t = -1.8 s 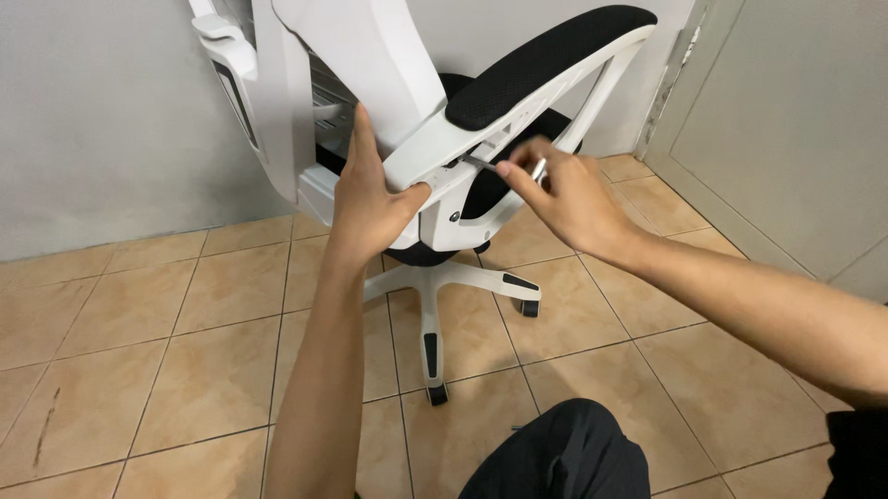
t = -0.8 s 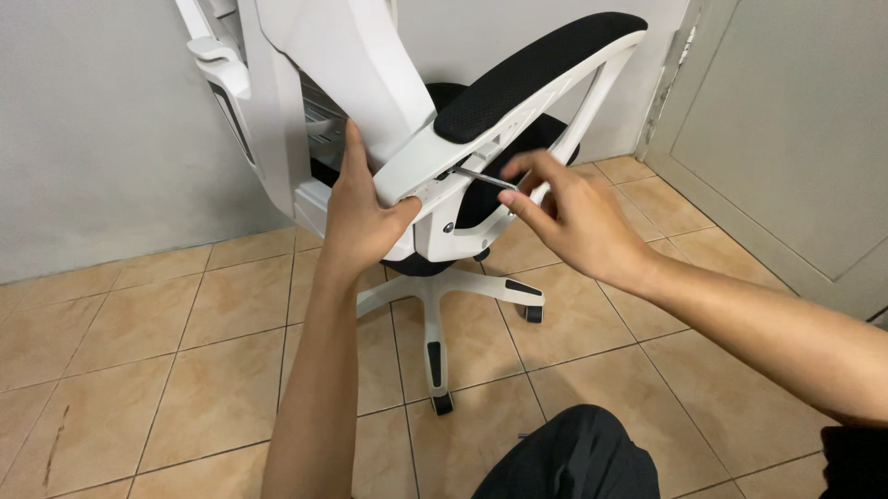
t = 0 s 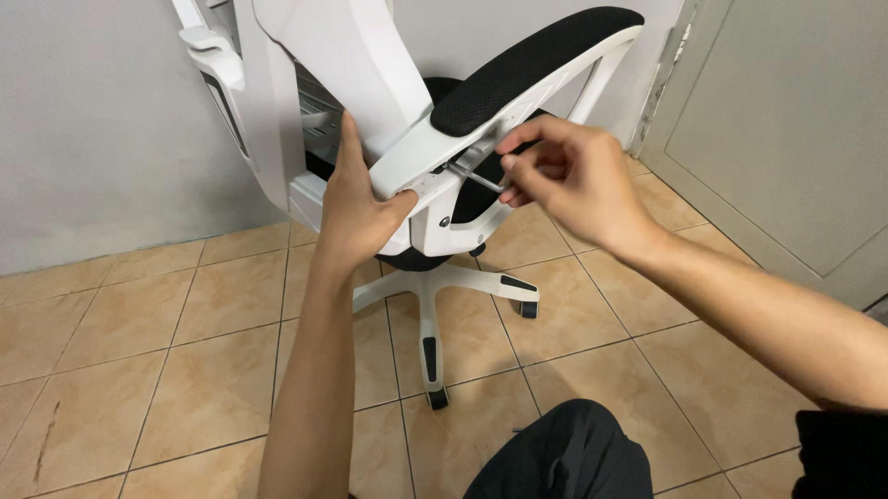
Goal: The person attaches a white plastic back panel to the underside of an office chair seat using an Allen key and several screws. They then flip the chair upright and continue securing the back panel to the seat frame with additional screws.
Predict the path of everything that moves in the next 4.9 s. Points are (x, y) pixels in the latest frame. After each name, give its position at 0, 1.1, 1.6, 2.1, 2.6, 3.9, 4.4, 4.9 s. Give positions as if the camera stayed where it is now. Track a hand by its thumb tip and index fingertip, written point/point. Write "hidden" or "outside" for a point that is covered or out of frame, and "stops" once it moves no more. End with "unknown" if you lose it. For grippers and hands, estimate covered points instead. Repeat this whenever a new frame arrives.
white and black office chair: (423, 158) (423, 158) (423, 158) (400, 170) (398, 164) (382, 167) (367, 192) (370, 191)
silver Allen key: (480, 180) (465, 177) (473, 176) (545, 277) (512, 392) (502, 169) hidden hidden
left hand: (408, 193)/(339, 112) (413, 193)/(339, 112) (409, 192)/(341, 113) (423, 193)/(338, 128) (577, 227)/(489, 137) (389, 159)/(413, 143) (477, 175)/(470, 152) (500, 218)/(458, 219)
right hand: (507, 178)/(502, 163) (477, 225)/(475, 181) (487, 170)/(509, 197) (585, 269)/(564, 269) (536, 356)/(527, 382) (462, 186)/(493, 121) (521, 151)/(513, 102) (531, 143)/(517, 110)

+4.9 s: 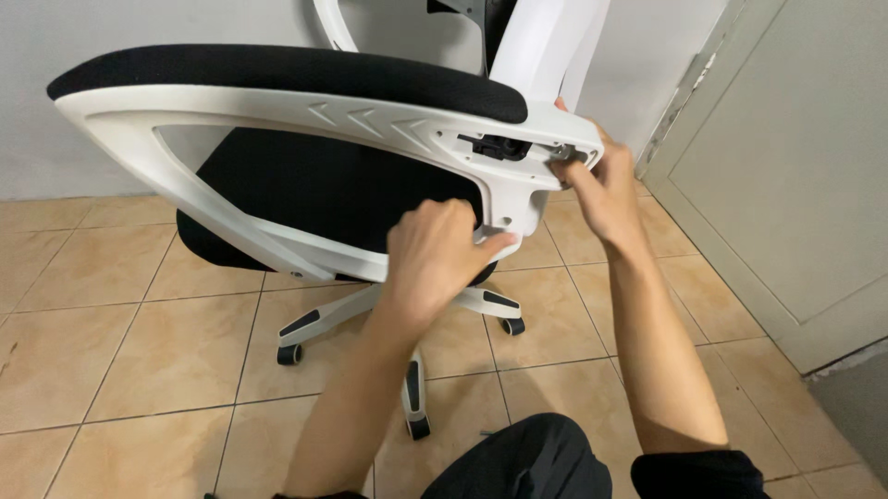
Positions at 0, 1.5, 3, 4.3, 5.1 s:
white and black office chair: (375, 187) (411, 310) (388, 161) (381, 177) (386, 170)
silver screw: hidden (435, 484) (557, 115) hidden (546, 124)
left hand: (516, 245)/(469, 237) (438, 485)/(435, 480) (588, 23)/(542, 3) outside outside
right hand: (561, 166)/(552, 126) (531, 347)/(540, 327) (566, 140)/(575, 127) (551, 128)/(555, 127) (558, 143)/(569, 137)

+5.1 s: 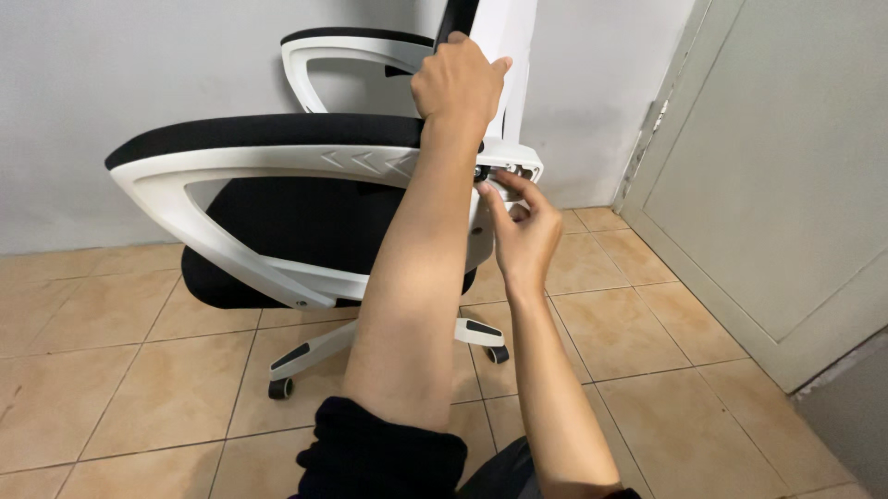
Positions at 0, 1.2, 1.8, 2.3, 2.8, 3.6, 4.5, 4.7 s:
silver Allen key: hidden (484, 298) (469, 209) (472, 204) (459, 200) (468, 215) (467, 205) (460, 191)
left hand: (508, 62)/(457, 63) (477, 285)/(480, 267) (469, 216)/(488, 204) (470, 202)/(484, 200) (465, 205)/(479, 194) (465, 198)/(475, 202) stops
right hand: (488, 189)/(499, 183) (503, 307)/(512, 291) (481, 234)/(477, 219) (486, 220)/(466, 203) (482, 222)/(447, 201) (457, 233)/(481, 224) (477, 214)/(507, 210) (464, 227)/(502, 241)

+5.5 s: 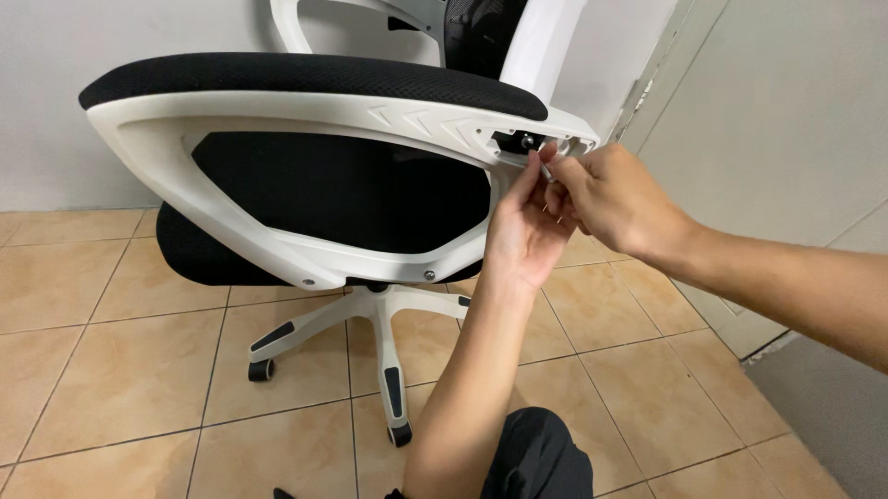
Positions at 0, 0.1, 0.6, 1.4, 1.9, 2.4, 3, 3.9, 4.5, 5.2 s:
silver Allen key: (545, 171) (538, 162) (532, 155) (548, 172) (541, 163) (500, 295) (469, 394) (366, 443) (422, 488) (439, 406)
left hand: (529, 160)/(548, 158) (528, 158)/(543, 161) (524, 155)/(537, 161) (529, 157)/(550, 160) (528, 155)/(535, 176) (528, 155)/(551, 158) (473, 402)/(475, 407) (383, 458)/(383, 465) outside (423, 462)/(409, 464)
right hand: (546, 170)/(576, 190) (551, 189)/(590, 182) (542, 193)/(587, 219) (575, 194)/(586, 193) (565, 179)/(595, 172) (570, 183)/(596, 174) (573, 424)/(583, 411) outside/(541, 498) (471, 453)/(467, 447) (426, 480)/(425, 467)

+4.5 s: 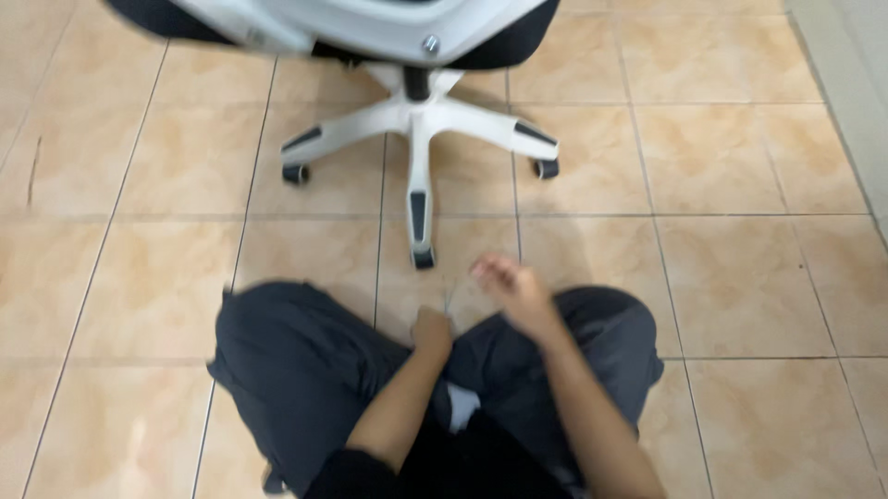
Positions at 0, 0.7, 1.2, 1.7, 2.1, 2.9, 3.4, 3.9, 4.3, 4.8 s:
silver Allen key: (448, 301) (450, 220) (453, 38) outside outside (566, 42) outside outside outside outside
left hand: (444, 315)/(440, 317) (437, 277)/(423, 277) (497, 36)/(491, 47) outside outside (550, 53)/(553, 76) outside outside outside outside
right hand: (484, 274)/(481, 268) (438, 293)/(439, 281) (580, 31)/(600, 11) outside outside (575, 71)/(589, 21) outside outside outside outside

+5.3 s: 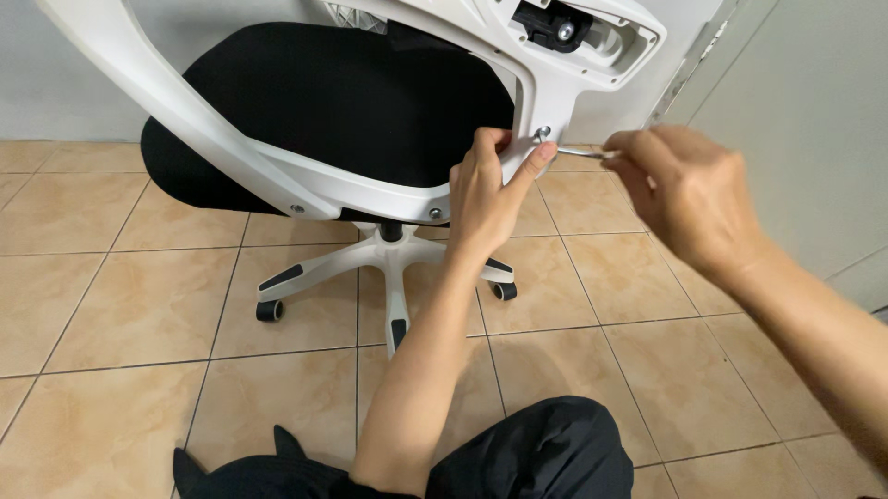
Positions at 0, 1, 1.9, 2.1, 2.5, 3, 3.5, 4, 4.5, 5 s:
silver Allen key: (579, 152) (559, 161) (583, 146) (578, 160) (542, 176) (563, 149) (590, 113) (568, 159) (532, 167) (507, 128)
left hand: (553, 146)/(514, 143) (548, 151)/(518, 154) (559, 155)/(518, 148) (552, 152)/(515, 146) (531, 150)/(512, 154) (486, 143)/(484, 132) (559, 163)/(511, 156) (533, 153)/(511, 147) (471, 148)/(493, 140) (436, 140)/(471, 120)
right hand: (614, 167)/(607, 158) (583, 196)/(566, 177) (607, 143)/(622, 135) (605, 186)/(600, 148) (564, 220)/(540, 193) (517, 97)/(532, 82) (603, 124)/(631, 103) (596, 177)/(589, 167) (535, 225)/(518, 195) (515, 80)/(530, 72)

